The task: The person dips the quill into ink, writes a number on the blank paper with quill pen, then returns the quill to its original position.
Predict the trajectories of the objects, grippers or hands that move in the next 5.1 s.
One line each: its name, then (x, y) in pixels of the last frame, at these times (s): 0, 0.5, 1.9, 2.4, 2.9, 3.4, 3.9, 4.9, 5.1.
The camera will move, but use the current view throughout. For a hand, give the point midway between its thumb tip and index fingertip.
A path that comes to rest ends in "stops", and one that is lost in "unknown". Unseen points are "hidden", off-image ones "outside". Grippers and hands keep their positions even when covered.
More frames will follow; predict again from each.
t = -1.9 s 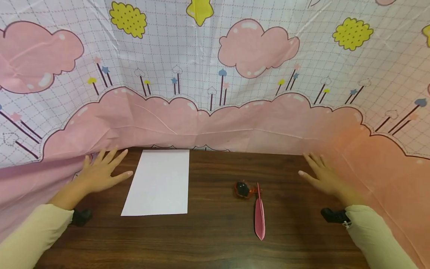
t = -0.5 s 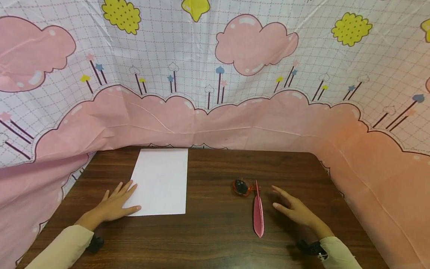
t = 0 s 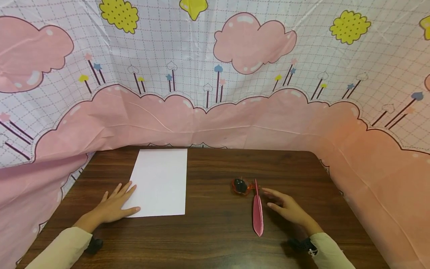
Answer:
pink feather quill pen: (257, 210) (257, 210) (263, 206) (278, 191) (283, 186) (278, 184) (268, 181) (263, 180) (263, 180)
right hand: (267, 196) (262, 195) (262, 192) (262, 184) (262, 180) (255, 182) (250, 186) unknown

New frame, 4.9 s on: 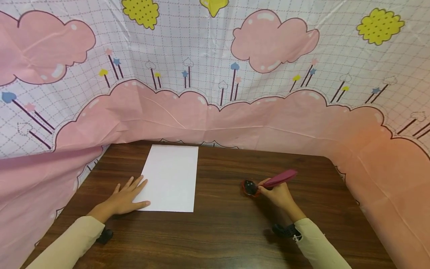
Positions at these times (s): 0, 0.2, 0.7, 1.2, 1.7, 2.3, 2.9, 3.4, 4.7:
pink feather quill pen: (275, 180) (274, 180) (274, 179) (273, 178) (274, 179) (275, 179) (258, 164) (230, 155) (202, 160)

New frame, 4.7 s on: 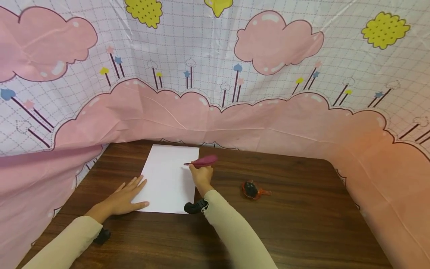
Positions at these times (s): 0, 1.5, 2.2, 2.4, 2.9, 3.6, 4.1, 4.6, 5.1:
pink feather quill pen: (202, 161) (205, 163) (204, 164) (204, 164) (198, 165) (185, 170) (180, 176) (181, 185) (188, 190)
right hand: (195, 163) (203, 166) (202, 166) (201, 166) (196, 168) (180, 174) (175, 181) (176, 190) (182, 196)

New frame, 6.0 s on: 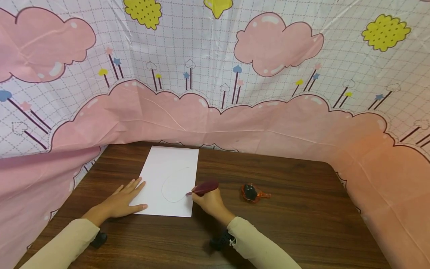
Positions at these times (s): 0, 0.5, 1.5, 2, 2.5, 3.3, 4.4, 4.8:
pink feather quill pen: (204, 188) (205, 177) (190, 174) (180, 178) (179, 178) (199, 165) (245, 162) (261, 167)
right hand: (196, 192) (199, 181) (184, 178) (175, 183) (174, 183) (188, 168) (235, 161) (252, 162)

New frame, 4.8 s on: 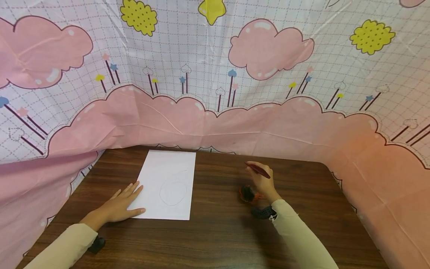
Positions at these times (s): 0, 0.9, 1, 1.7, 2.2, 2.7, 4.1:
pink feather quill pen: (257, 169) (273, 179) (273, 179) (268, 191) (267, 203) (267, 217) hidden
right hand: (249, 164) (271, 166) (272, 166) (271, 172) (269, 184) (266, 200) unknown

